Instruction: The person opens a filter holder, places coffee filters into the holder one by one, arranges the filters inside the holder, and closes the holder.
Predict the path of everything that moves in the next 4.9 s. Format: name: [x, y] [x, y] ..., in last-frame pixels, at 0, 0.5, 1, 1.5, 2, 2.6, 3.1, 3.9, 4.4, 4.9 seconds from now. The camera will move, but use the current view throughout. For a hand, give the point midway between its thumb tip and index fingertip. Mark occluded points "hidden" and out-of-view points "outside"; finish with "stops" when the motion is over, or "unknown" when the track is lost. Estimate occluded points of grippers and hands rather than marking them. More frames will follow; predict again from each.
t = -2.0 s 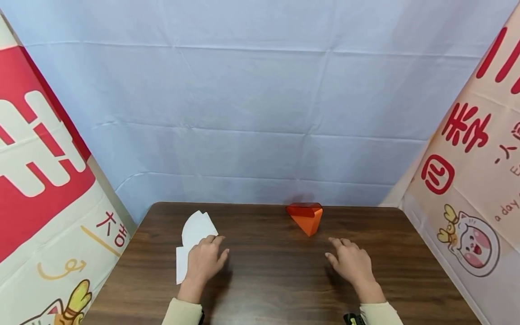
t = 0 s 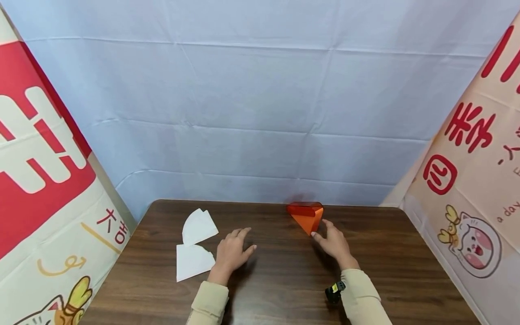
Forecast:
orange filter holder with translucent hinged lid: [307, 217] [307, 217] [307, 217] [307, 216] [309, 213] [309, 214] [307, 224] [298, 236] [294, 239] [288, 243]
left hand: [259, 236] [261, 233] [263, 230] [264, 230] [264, 225] [265, 228] [265, 235] [258, 243] [249, 246] [243, 249]
right hand: [324, 226] [323, 223] [318, 223] [318, 222] [322, 218] [322, 221] [321, 230] [314, 242] [312, 246] [307, 248]

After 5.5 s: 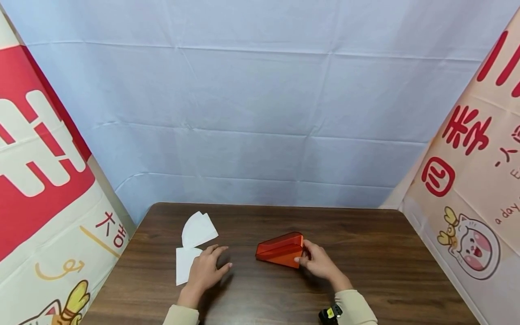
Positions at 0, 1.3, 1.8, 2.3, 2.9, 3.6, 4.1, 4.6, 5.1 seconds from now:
left hand: [235, 255] [222, 255] [227, 254] [246, 252] [263, 250] [275, 243] [282, 241] [286, 241] [286, 243]

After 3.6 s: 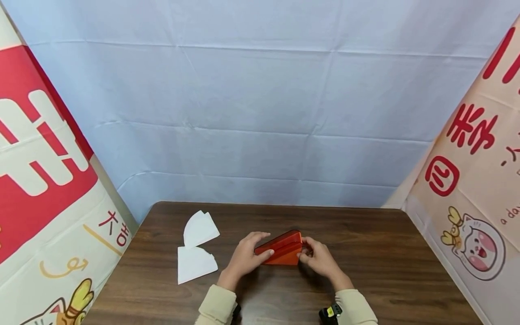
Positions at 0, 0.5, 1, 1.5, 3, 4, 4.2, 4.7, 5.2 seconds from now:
left hand: [277, 242] [284, 240] [288, 241] [288, 242] [280, 240] [268, 241] [266, 241] [260, 239] [255, 242]

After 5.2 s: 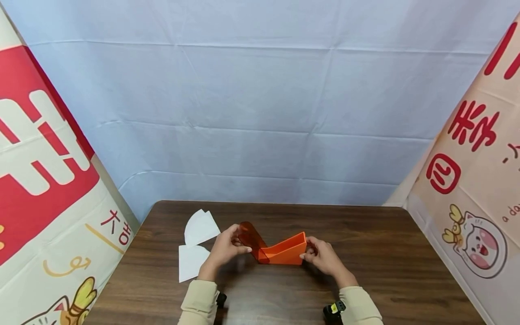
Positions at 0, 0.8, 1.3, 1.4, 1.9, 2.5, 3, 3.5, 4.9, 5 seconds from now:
left hand: [255, 240] [247, 243] [247, 243] [246, 241] [242, 241] [231, 242] [221, 240] [218, 239] [205, 229] [204, 229]

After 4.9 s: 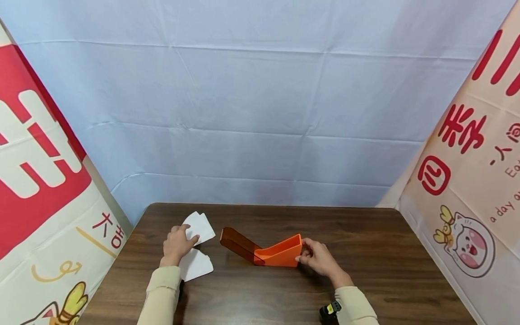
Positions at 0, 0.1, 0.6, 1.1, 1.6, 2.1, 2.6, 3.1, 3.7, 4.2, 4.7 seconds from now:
white paper coffee filter: [195, 228] [195, 228] [194, 229] [196, 231] [197, 230] [197, 228] [196, 227] [200, 225] [208, 218] [219, 214] [229, 212]
left hand: [199, 231] [198, 231] [197, 239] [194, 238] [189, 227] [189, 225] [189, 225] [191, 222] [198, 216] [208, 213] [218, 211]

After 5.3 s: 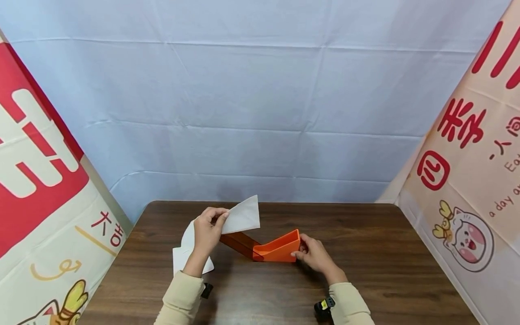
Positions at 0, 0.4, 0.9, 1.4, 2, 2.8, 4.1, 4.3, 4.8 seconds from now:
white paper coffee filter: [242, 217] [249, 219] [257, 222] [264, 226] [269, 229] [274, 233] [279, 239] stops
left hand: [234, 212] [242, 214] [249, 215] [256, 221] [263, 225] [268, 229] [275, 238] stops

